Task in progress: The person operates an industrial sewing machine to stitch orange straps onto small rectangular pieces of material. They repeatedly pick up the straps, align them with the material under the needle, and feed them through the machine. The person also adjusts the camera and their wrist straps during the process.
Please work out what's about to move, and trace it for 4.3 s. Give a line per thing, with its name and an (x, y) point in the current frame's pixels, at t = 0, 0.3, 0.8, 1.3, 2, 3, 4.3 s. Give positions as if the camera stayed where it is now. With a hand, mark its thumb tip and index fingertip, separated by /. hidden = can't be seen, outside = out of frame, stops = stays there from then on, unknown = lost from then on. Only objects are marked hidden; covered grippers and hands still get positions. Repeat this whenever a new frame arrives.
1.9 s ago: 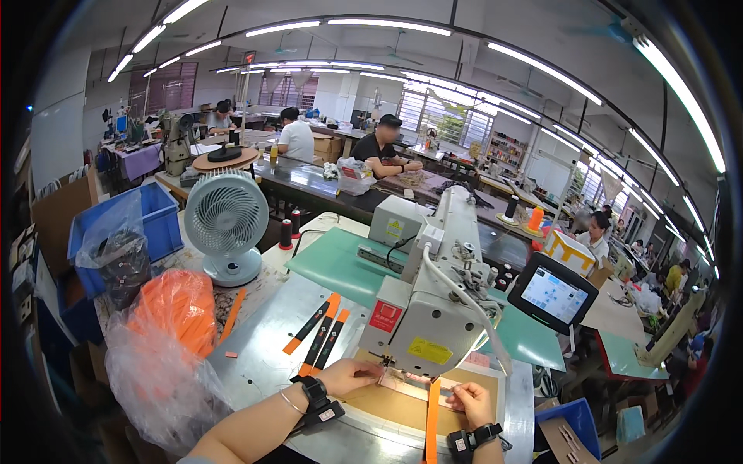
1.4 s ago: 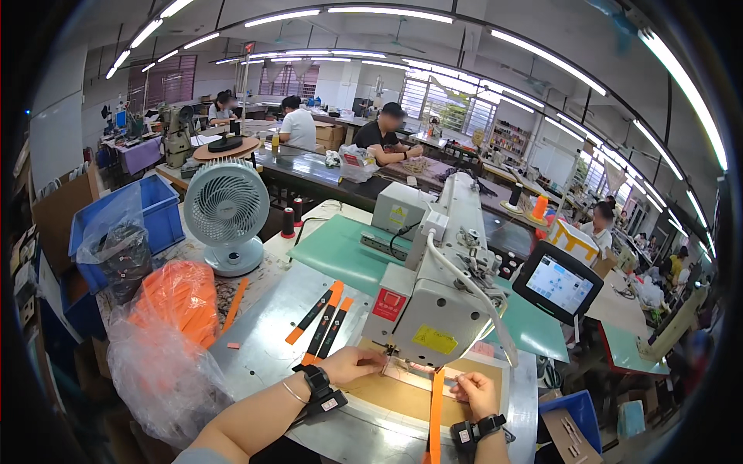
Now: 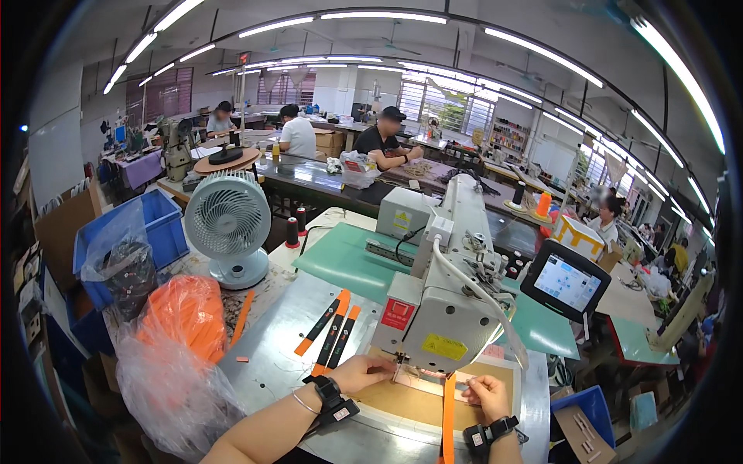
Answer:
right hand: (473, 381)/(469, 384) (472, 380)/(469, 384) (470, 381)/(467, 385) (471, 381)/(467, 385) (472, 381)/(468, 385) (471, 380)/(467, 385) (459, 378)/(454, 382)

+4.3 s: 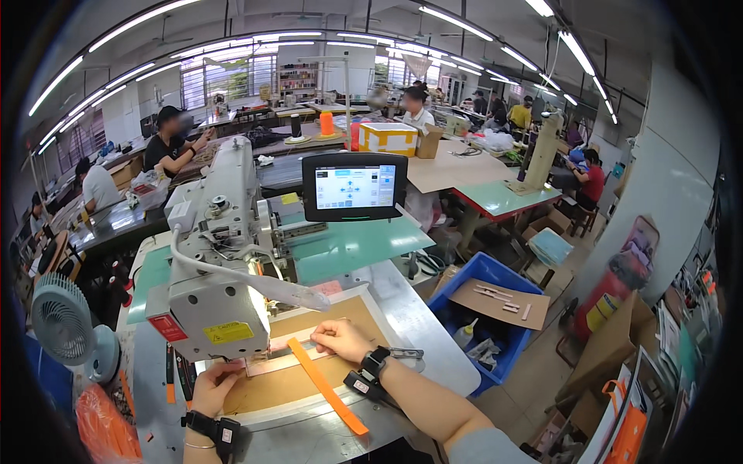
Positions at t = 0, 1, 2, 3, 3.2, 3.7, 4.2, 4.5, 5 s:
left hand: (238, 376)/(242, 368) (248, 374)/(250, 365) (248, 375)/(251, 364) (248, 375)/(251, 365) (247, 377)/(249, 367) (247, 375)/(251, 366) (251, 376)/(244, 361) (230, 366)/(210, 347) (208, 356)/(196, 349)
right hand: (314, 335)/(315, 340) (328, 332)/(328, 336) (328, 332)/(328, 335) (328, 333)/(328, 337) (327, 335)/(326, 338) (327, 332)/(327, 336) (328, 331)/(327, 329) (328, 326)/(342, 290) (348, 310)/(352, 299)

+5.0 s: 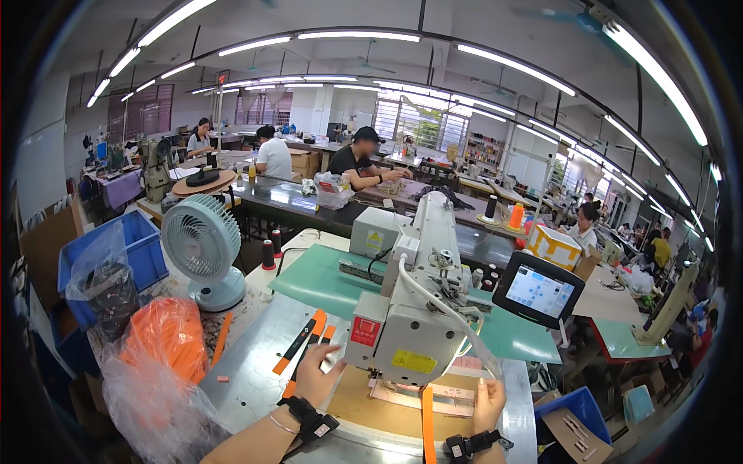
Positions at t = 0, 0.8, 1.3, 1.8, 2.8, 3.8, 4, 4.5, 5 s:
thin metal pick tool: hidden hidden hidden hidden hidden hidden hidden (465, 413) (491, 387)
left hand: (346, 361)/(337, 349) (343, 361)/(335, 351) (352, 368)/(344, 377) (367, 384)/(354, 350) (351, 383)/(350, 376) (350, 383)/(349, 379) (355, 383)/(354, 379) stops
right hand: (477, 384)/(483, 377) (473, 384)/(475, 377) (468, 387)/(469, 382) (475, 383)/(482, 377) (462, 395)/(464, 393) (475, 423)/(479, 422) (478, 428)/(483, 427) (482, 423)/(485, 422) (499, 398)/(500, 394)

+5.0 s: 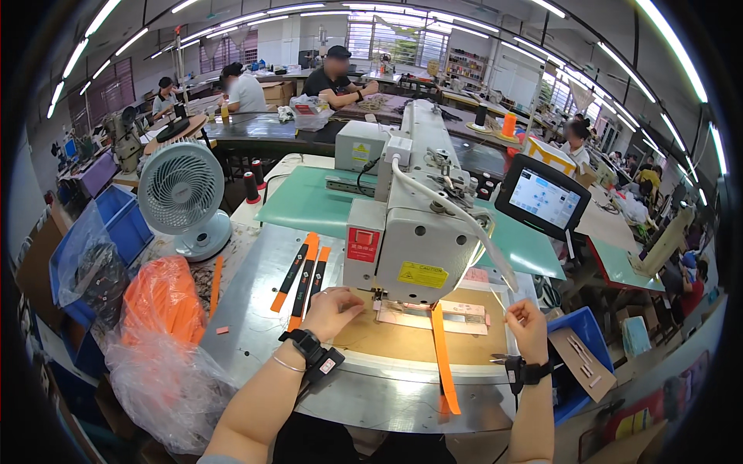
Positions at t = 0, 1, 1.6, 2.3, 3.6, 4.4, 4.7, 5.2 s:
left hand: (360, 307)/(357, 304) (357, 309)/(355, 304) (357, 311)/(354, 305) (355, 311)/(355, 304) (353, 311)/(351, 304) (353, 297)/(338, 307) (351, 294)/(337, 264) (353, 297)/(349, 309)
right hand: (510, 315)/(510, 311) (504, 307)/(503, 304) (504, 306)/(504, 304) (507, 303)/(500, 307) (500, 307)/(495, 305) (493, 313)/(502, 291) (484, 326)/(485, 306) (493, 310)/(488, 313)

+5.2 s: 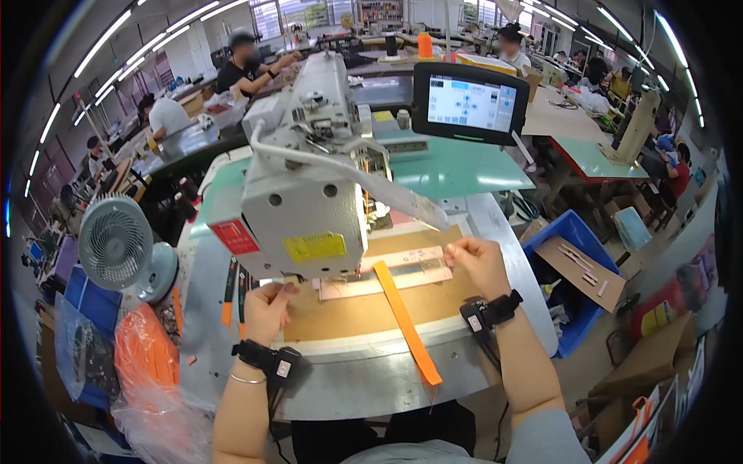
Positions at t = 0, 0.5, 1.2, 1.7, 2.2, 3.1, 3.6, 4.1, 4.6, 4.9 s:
thin metal pick tool: (447, 247) (537, 210) (504, 258) (504, 257) (504, 255) (491, 262) (481, 267) (505, 256) (460, 237) (445, 242)
left hand: (290, 285)/(294, 297) (297, 288)/(299, 287) (298, 291)/(302, 291) (299, 291)/(302, 292) (300, 292)/(302, 291) (315, 288)/(315, 284) (302, 294)/(304, 291) (315, 291)/(317, 287) stops
right hand: (450, 249)/(448, 253) (563, 222)/(553, 218) (514, 268)/(523, 268) (514, 268)/(521, 273) (514, 264)/(520, 271) (535, 262)/(535, 268) (492, 278)/(494, 280) (514, 266)/(514, 271) (469, 245)/(468, 251) (455, 252)/(456, 257)

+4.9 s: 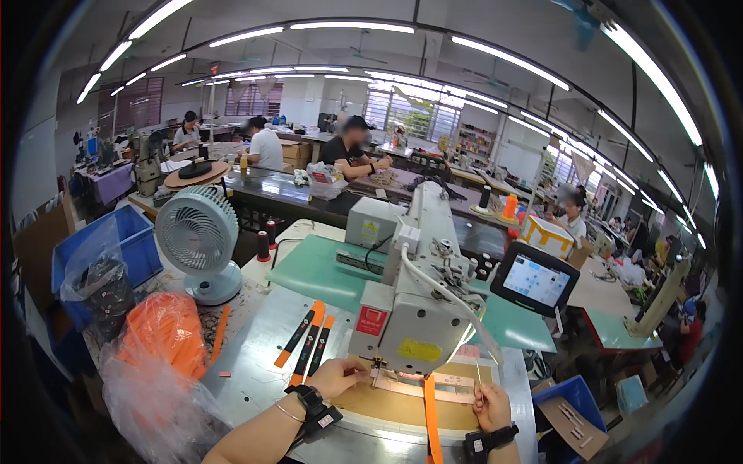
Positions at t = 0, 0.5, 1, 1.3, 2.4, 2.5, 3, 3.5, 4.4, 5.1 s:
thin metal pick tool: (478, 376) (476, 377) (476, 377) (475, 378) (472, 383) (474, 382) (471, 386) (472, 384) (527, 383) (470, 383)
left hand: (365, 375)/(364, 374) (366, 376)/(365, 375) (365, 377)/(364, 375) (366, 377)/(363, 376) (361, 376)/(362, 375) (363, 376)/(362, 375) (362, 375)/(361, 375) (362, 373)/(361, 373) (363, 387)/(365, 383) (368, 391)/(368, 387)
right hand: (484, 386)/(482, 389) (481, 389)/(480, 393) (482, 387)/(480, 393) (480, 389)/(479, 392) (476, 393)/(473, 390) (477, 393)/(473, 390) (476, 394)/(472, 390) (477, 391)/(476, 383) (528, 386)/(527, 378) (484, 396)/(482, 385)

